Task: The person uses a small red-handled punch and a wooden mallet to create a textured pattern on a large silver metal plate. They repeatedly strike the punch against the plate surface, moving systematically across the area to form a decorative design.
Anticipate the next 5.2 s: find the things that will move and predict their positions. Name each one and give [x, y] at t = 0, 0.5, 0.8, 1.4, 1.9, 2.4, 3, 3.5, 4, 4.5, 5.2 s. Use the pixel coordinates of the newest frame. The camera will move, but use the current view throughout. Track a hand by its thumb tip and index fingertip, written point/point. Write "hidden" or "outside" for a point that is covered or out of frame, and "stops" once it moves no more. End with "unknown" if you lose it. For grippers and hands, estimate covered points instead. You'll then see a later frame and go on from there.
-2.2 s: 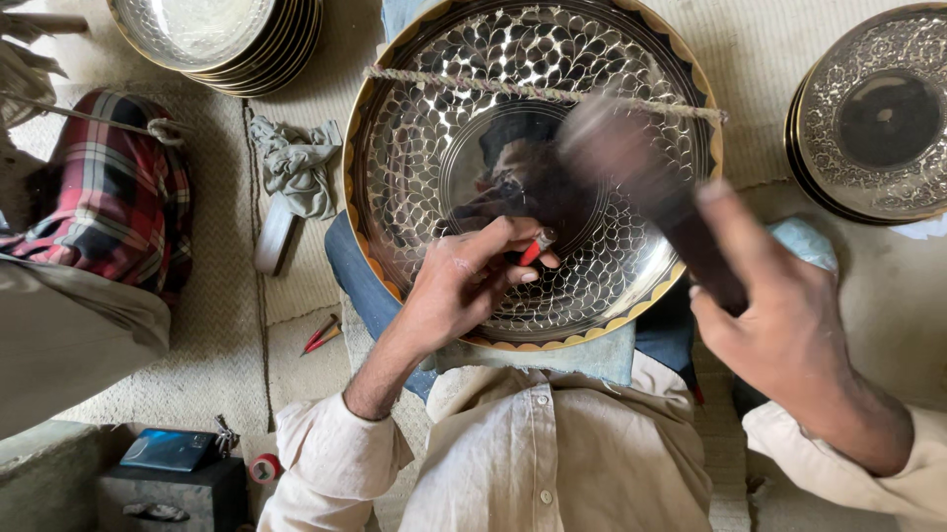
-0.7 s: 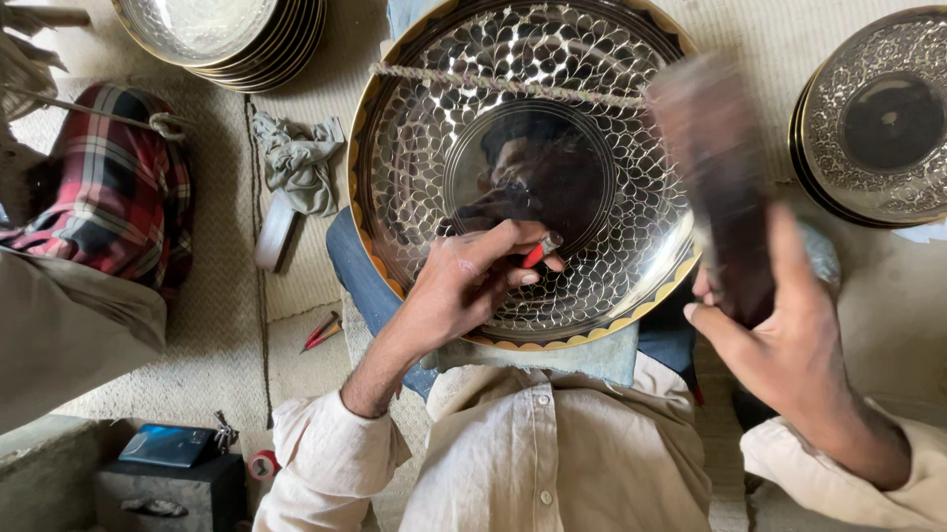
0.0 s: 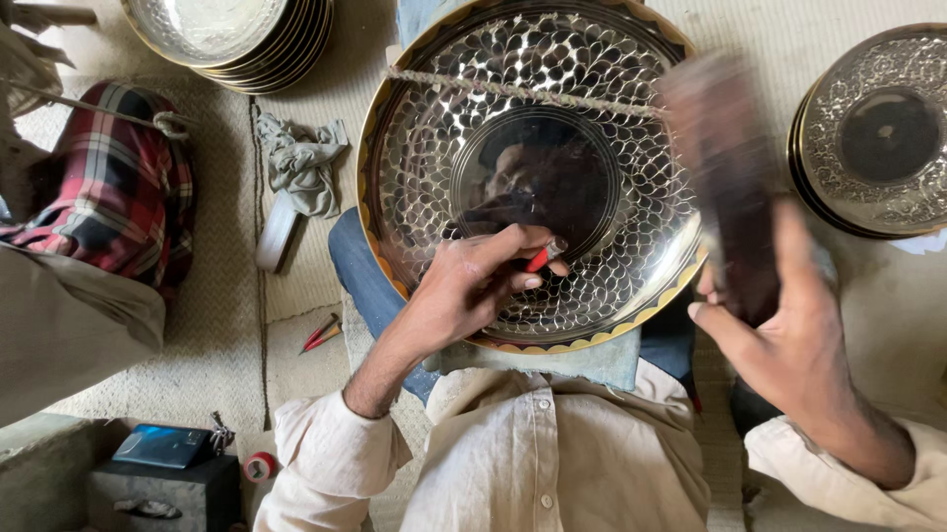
red-handled punch: [543, 256] [535, 263] [537, 260] [280, 272] [271, 293] [279, 310] [356, 281] [563, 258] [579, 272] [579, 286] [590, 284]
dark wooden mallet: [728, 185] [657, 268] [670, 241] [723, 354] [723, 379] [723, 435] [723, 435] [720, 396] [896, 327] [684, 301] [745, 268]
left hand: [536, 275]/[552, 239] [533, 277]/[551, 247] [534, 278]/[548, 241] [304, 275]/[268, 261] [291, 291]/[246, 279] [298, 310]/[255, 302] [379, 289]/[347, 254] [559, 287]/[580, 239] [562, 295]/[599, 258] [567, 303]/[606, 265] [547, 292]/[614, 266]
right hand: [701, 305]/[719, 203] [705, 308]/[708, 211] [704, 319]/[686, 230] [707, 355]/[723, 334] [648, 418]/[653, 385] [546, 446]/[522, 337] [558, 462]/[541, 442] [753, 404]/[725, 354] [778, 379]/[806, 350] [736, 348]/[749, 300] [726, 340]/[789, 247]

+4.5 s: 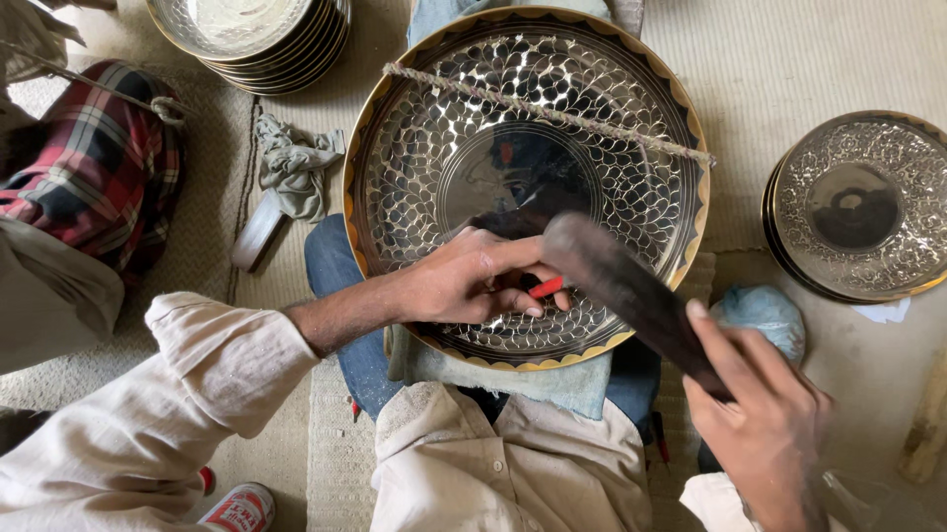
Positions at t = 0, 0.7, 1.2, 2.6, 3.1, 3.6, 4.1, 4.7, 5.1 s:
red-handled punch: [549, 287] [559, 288] [556, 293] [567, 312] [571, 309] stops
dark wooden mallet: [644, 303] [700, 275] [652, 295] [760, 330] [686, 316] [743, 281] [647, 310] [670, 311] [737, 302]
left hand: [536, 304]/[576, 267] [518, 294]/[583, 270] [528, 303]/[588, 273] [547, 328]/[599, 293] [541, 328]/[597, 290] [546, 326]/[603, 293] [537, 326]/[601, 291] [536, 325]/[601, 295] [555, 325]/[601, 291]
right hand: [691, 375]/[703, 319] [682, 362]/[742, 275] [699, 365]/[718, 291] [677, 381]/[747, 342] [679, 388]/[733, 307] [686, 378]/[727, 301] [685, 374]/[732, 297] [688, 381]/[723, 301] [693, 361]/[786, 306]

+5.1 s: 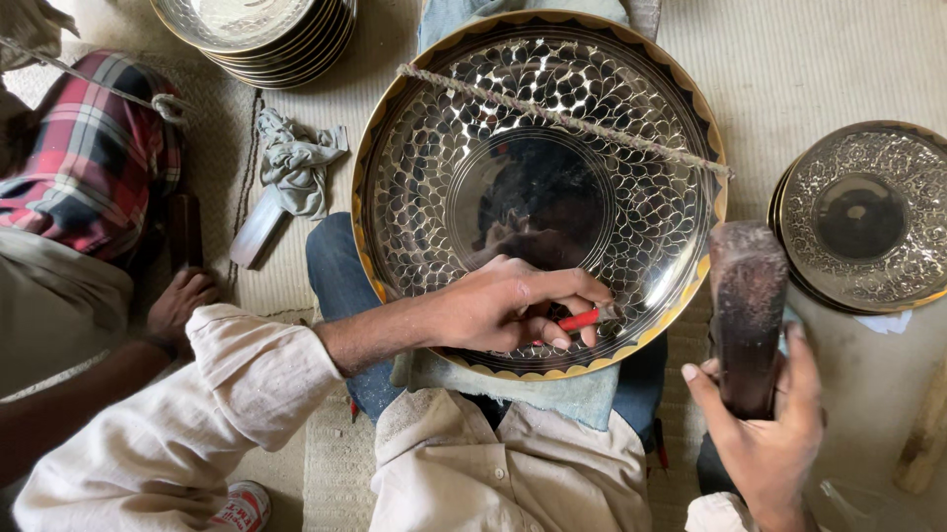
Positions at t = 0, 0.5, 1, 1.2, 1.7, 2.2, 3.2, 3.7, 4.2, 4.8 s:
red-handled punch: [582, 318] [585, 314] [586, 313] [585, 313] [585, 316] [582, 320] [580, 289] [580, 303] stops
dark wooden mallet: [747, 318] [739, 296] [742, 291] [787, 287] [679, 307] [666, 311] [761, 340] [829, 413] [858, 440] [662, 305]
left hand: [562, 335]/[610, 302] [566, 334]/[609, 297] [563, 334]/[613, 295] [572, 339]/[612, 296] [560, 333]/[615, 293] [571, 341]/[616, 301] [566, 317]/[603, 268] [571, 330]/[603, 283] [566, 330]/[600, 285] [546, 317]/[600, 287]
right hand: [698, 373]/[794, 321] [684, 375]/[751, 299] [684, 382]/[727, 307] [691, 373]/[727, 322] [685, 373]/[724, 297] [693, 377]/[741, 295] [660, 380]/[706, 360] [708, 403]/[748, 398] [794, 412]/[920, 428] [698, 370]/[744, 297]

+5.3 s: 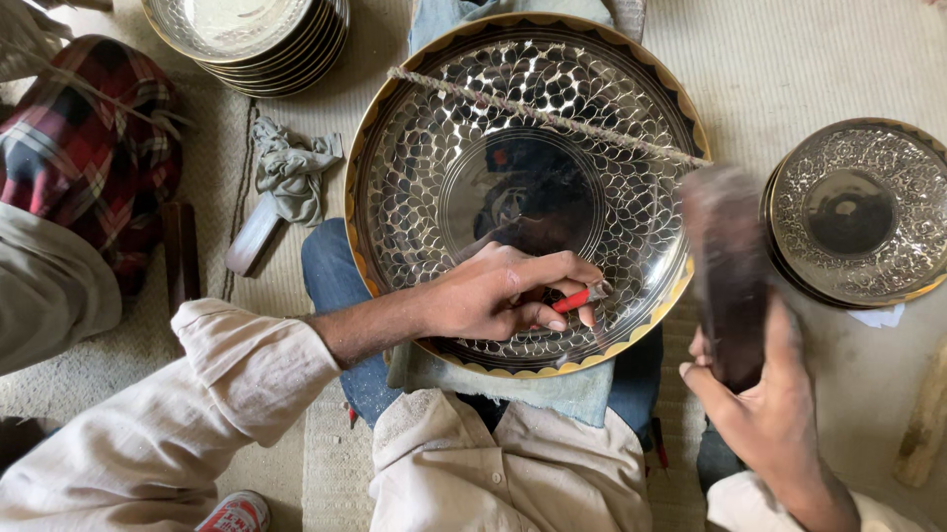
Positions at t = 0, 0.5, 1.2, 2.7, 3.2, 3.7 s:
dark wooden mallet: [729, 276] [672, 305] [748, 303] hidden hidden hidden
left hand: [557, 321]/[596, 279] [564, 324]/[602, 281] [564, 329]/[606, 284] [585, 456]/[596, 416] [545, 452]/[536, 418] [478, 435]/[454, 409]
right hand: [694, 360]/[733, 290] [705, 370]/[748, 288] [713, 386]/[745, 310] unknown

